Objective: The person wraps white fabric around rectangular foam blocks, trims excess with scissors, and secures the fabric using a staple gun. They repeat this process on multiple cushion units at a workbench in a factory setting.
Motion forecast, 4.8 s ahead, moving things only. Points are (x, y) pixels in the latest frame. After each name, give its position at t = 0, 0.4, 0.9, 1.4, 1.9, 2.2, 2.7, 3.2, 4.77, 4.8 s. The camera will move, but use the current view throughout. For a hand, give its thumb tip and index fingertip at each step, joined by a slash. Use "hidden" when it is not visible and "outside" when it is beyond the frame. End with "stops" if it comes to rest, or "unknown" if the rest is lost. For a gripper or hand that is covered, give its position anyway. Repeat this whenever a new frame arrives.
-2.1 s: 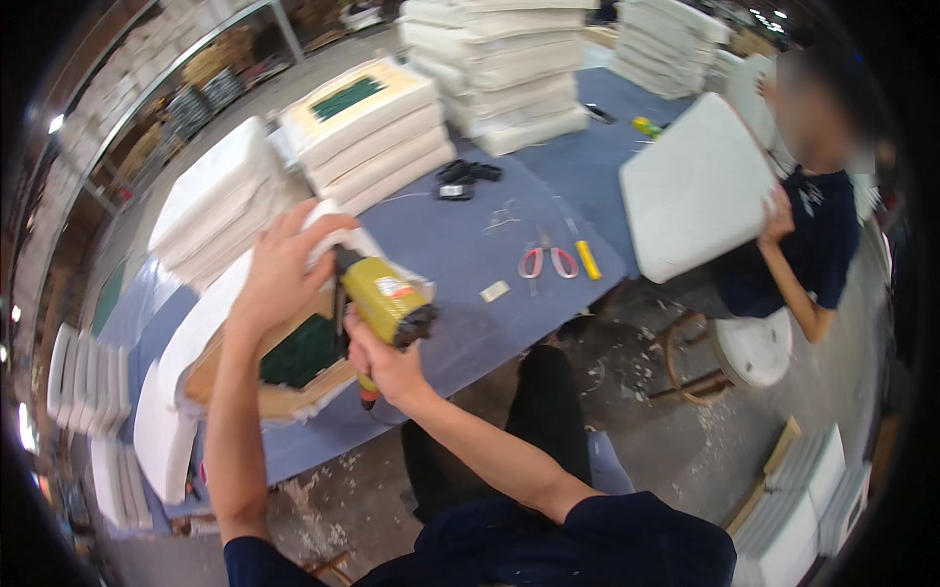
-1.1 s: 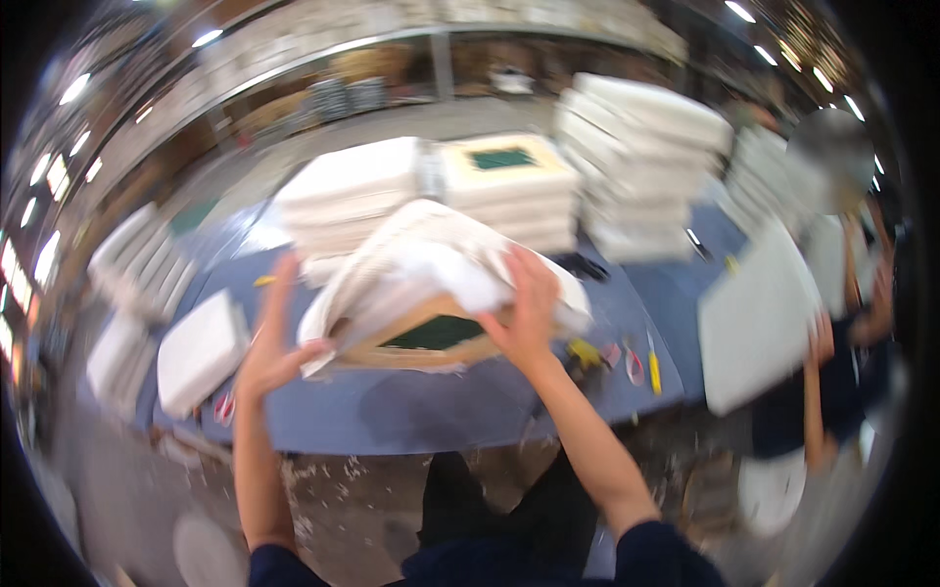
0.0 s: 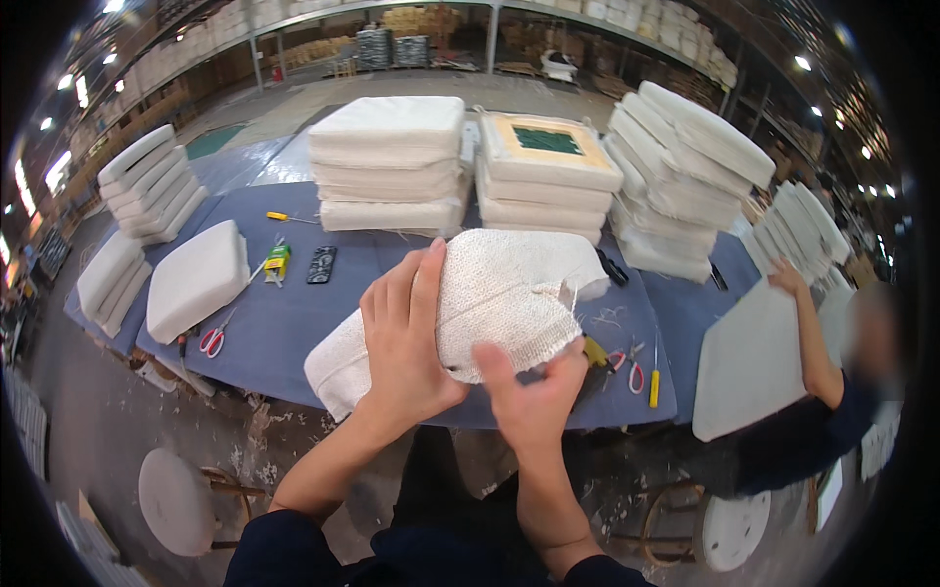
white fabric-covered cushion with wooden base: (463, 311) (496, 322) (489, 326) (450, 313) (412, 269) (380, 258) (367, 261) (375, 270) (379, 292) (376, 303)
yellow and black staple gun: (593, 354) (593, 354) (593, 354) (593, 354) (593, 354) (593, 354) (584, 370) (561, 308) (569, 340) (575, 344)
left hand: (464, 348)/(438, 243) (497, 365)/(514, 317) (495, 394)/(503, 365) (442, 370)/(441, 332) (378, 334)/(360, 283) (323, 286)/(311, 258) (338, 277)/(310, 248) (337, 280)/(310, 248) (314, 365)/(299, 354) (316, 366)/(299, 354)
right hand: (482, 345)/(496, 332) (551, 363)/(557, 322) (514, 388)/(526, 364) (449, 365)/(456, 333) (384, 340)/(376, 321) (436, 347)/(443, 321) (572, 373)/(606, 352) (551, 332)/(563, 308) (544, 385)/(552, 374) (545, 396)/(552, 384)

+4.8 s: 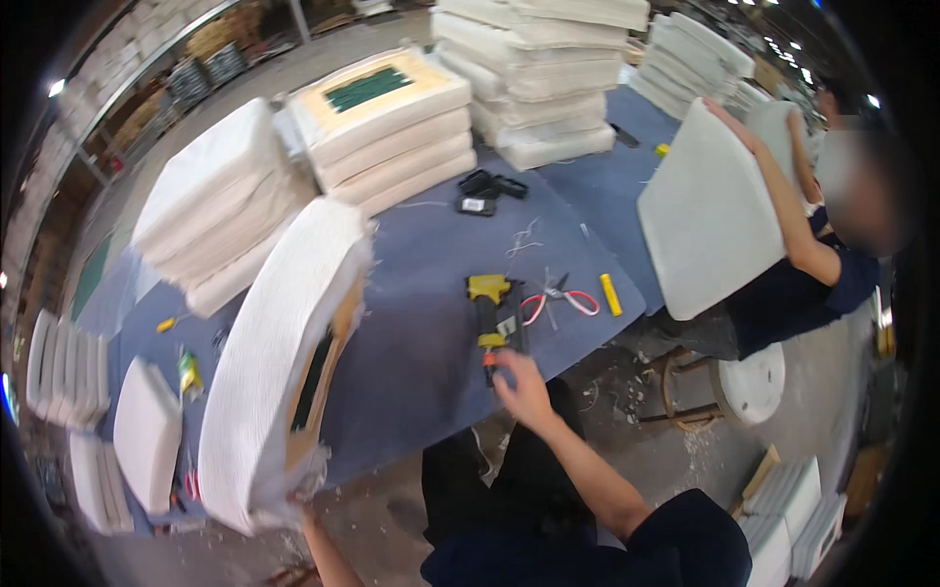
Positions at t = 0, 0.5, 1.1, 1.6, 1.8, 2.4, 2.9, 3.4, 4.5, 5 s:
white fabric-covered cushion with wooden base: (286, 367) (409, 335) (419, 247) (357, 244) (356, 244) (339, 240) (349, 237) (346, 244) (349, 233) (340, 230)
yellow and black staple gun: (493, 304) (493, 304) (493, 304) (493, 304) (493, 304) (493, 304) (493, 304) (493, 304) (493, 305) (511, 224)
left hand: (277, 465)/(257, 461) (316, 411)/(282, 381) (391, 213)/(377, 162) (320, 288)/(297, 209) (338, 300)/(313, 207) (363, 233)/(390, 164) (431, 173)/(442, 134) (421, 175)/(434, 129) (431, 162)/(425, 116) (419, 164)/(416, 117)
right hand: (498, 367)/(499, 351) (525, 387)/(524, 380) (575, 398)/(576, 393) (423, 281)/(410, 282) (485, 237)/(450, 237) (442, 196)/(430, 198) (442, 201)/(434, 200) (431, 209)/(428, 224) (465, 340)/(494, 302) (502, 233)/(511, 232)

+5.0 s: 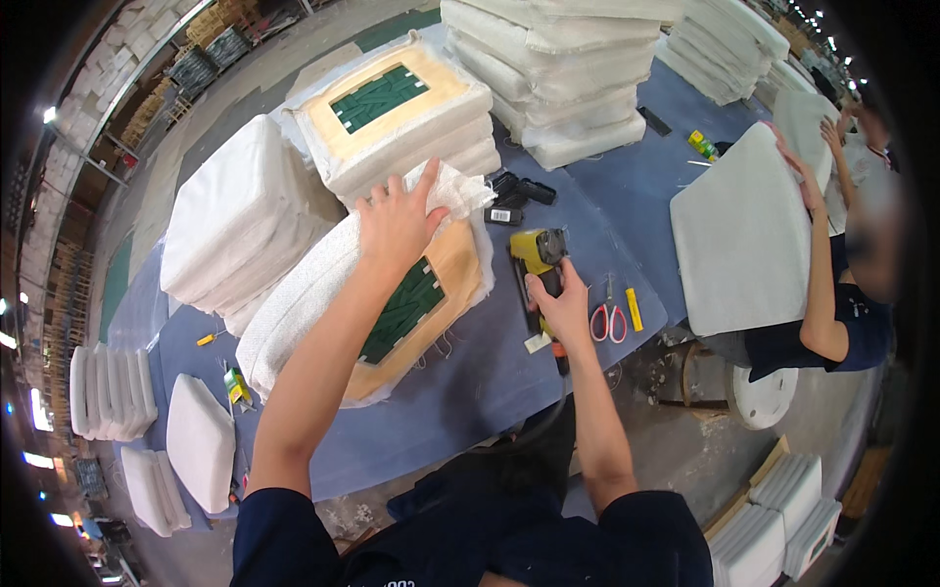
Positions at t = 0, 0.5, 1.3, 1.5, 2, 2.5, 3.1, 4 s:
yellow and black staple gun: (538, 264) (475, 233) (448, 265) (471, 254) (457, 244) (452, 235) (420, 262) (413, 266)
left hand: (442, 211)/(435, 160) (424, 217)/(427, 161) (407, 208)/(411, 166) (409, 218)/(420, 170) (405, 227)/(423, 172) (381, 219)/(388, 183) (374, 245)/(392, 185) (357, 252)/(369, 207)
right hand: (528, 278)/(538, 270) (454, 255)/(461, 244) (433, 276)/(436, 263) (448, 267)/(450, 254) (436, 257)/(438, 244) (430, 246)/(434, 232) (399, 278)/(405, 267) (393, 279)/(397, 269)

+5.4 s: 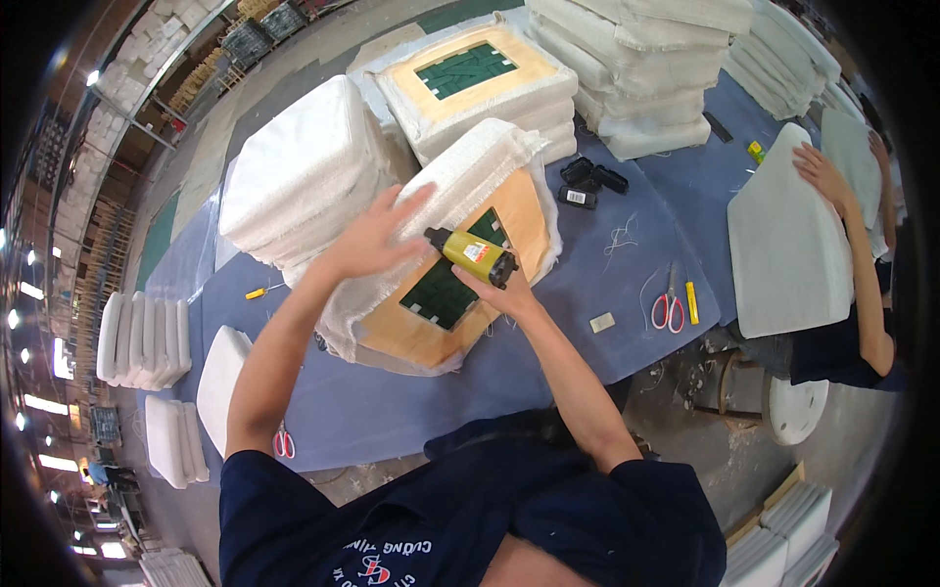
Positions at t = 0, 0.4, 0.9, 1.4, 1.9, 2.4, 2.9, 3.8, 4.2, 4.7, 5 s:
white fabric-covered cushion with wooden base: (438, 249) (432, 253) (438, 254) (434, 253) (431, 259) (433, 260) (434, 264) (426, 271) (424, 268) stops
yellow and black staple gun: (473, 257) (470, 245) (449, 270) (456, 256) (431, 292) (438, 289) (425, 315) (419, 331) (412, 340) (413, 342) (406, 354)
left hand: (419, 238)/(433, 187) (404, 238)/(411, 196) (403, 261)/(414, 203) (382, 254)/(385, 218) (385, 288)/(379, 229) (352, 279)/(351, 241) (374, 311)/(368, 258) (363, 323)/(354, 270) (366, 328)/(349, 271) (360, 338)/(345, 283) (359, 351)/(336, 281)
right hand: (454, 273)/(461, 258) (450, 261)/(455, 250) (430, 290)/(433, 275) (443, 272)/(447, 264) (416, 312)/(420, 301) (424, 306)/(428, 294) (411, 338)/(418, 317) (407, 358)/(411, 325) (408, 354)/(409, 335) (405, 370)/(407, 334) (399, 379)/(399, 344)

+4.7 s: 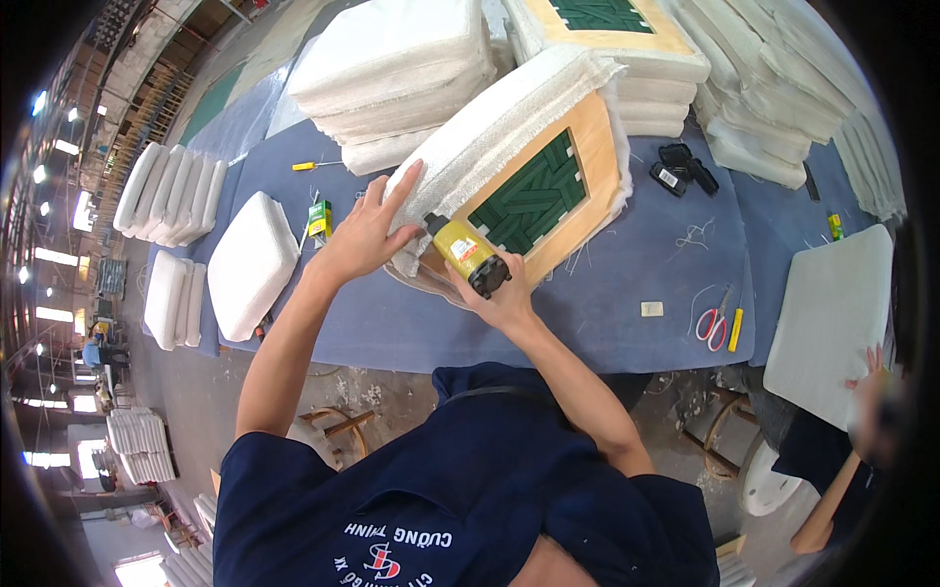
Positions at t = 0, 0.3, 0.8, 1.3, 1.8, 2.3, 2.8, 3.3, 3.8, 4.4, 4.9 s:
white fabric-covered cushion with wooden base: (507, 179) (506, 174) (566, 198) (612, 255) (506, 260) (511, 260) (499, 256) (499, 261) (497, 264) (399, 317) (428, 277)
yellow and black staple gun: (467, 254) (455, 264) (639, 291) (660, 323) stops
left hand: (413, 231)/(417, 167) (407, 245)/(408, 162) (471, 328)/(445, 228) (547, 217)/(543, 233) (437, 242)/(417, 246) (428, 250)/(424, 256) (432, 244)/(426, 253) (425, 244)/(418, 250) (421, 264)/(427, 249) (410, 272)/(359, 236) outside
right hand: (449, 280)/(463, 244) (440, 289)/(452, 251) (618, 292)/(647, 284) (650, 220)/(705, 197) (618, 278)/(628, 256) (733, 235)/(747, 235) (731, 160)/(740, 158) (580, 241)/(596, 217) (567, 247)/(595, 213) (489, 318)/(420, 228) (481, 250)/(471, 170)

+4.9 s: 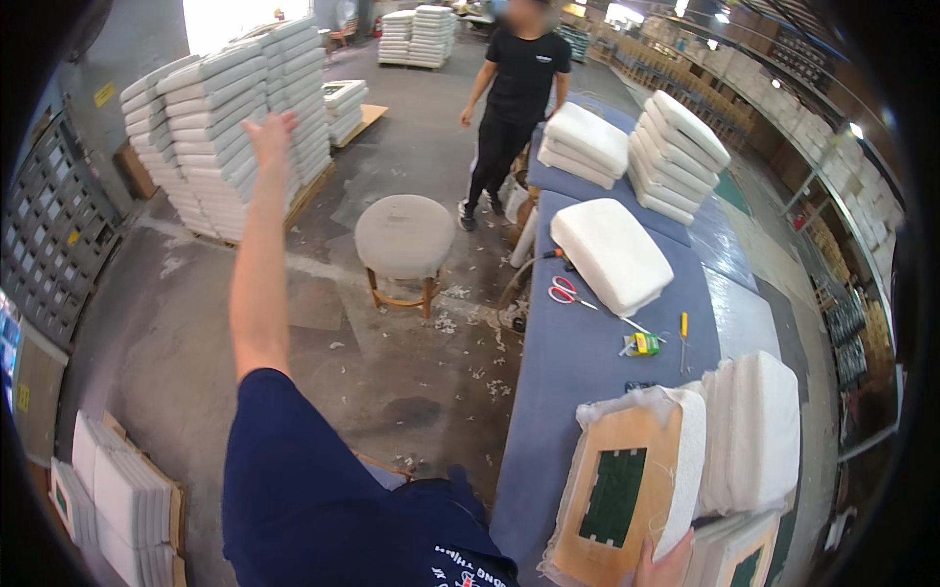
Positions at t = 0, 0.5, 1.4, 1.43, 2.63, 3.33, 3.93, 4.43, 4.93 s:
white fabric-covered cushion with wooden base: (629, 492) (615, 494) (650, 509) (662, 495) (658, 516) (646, 522) (634, 522) (638, 520) (644, 526)
left hand: (275, 113)/(249, 122) (621, 464)/(686, 437) (629, 537)/(679, 536) (634, 528)/(684, 526) (655, 569)/(692, 550) (640, 582)/(686, 561) outside/(673, 569) (620, 586)/(672, 570) (644, 567)/(682, 555)
right hand: (647, 539)/(690, 530) (625, 573)/(681, 551) outside/(602, 578) (622, 583)/(613, 570) (645, 568)/(636, 557) outside outside outside outside

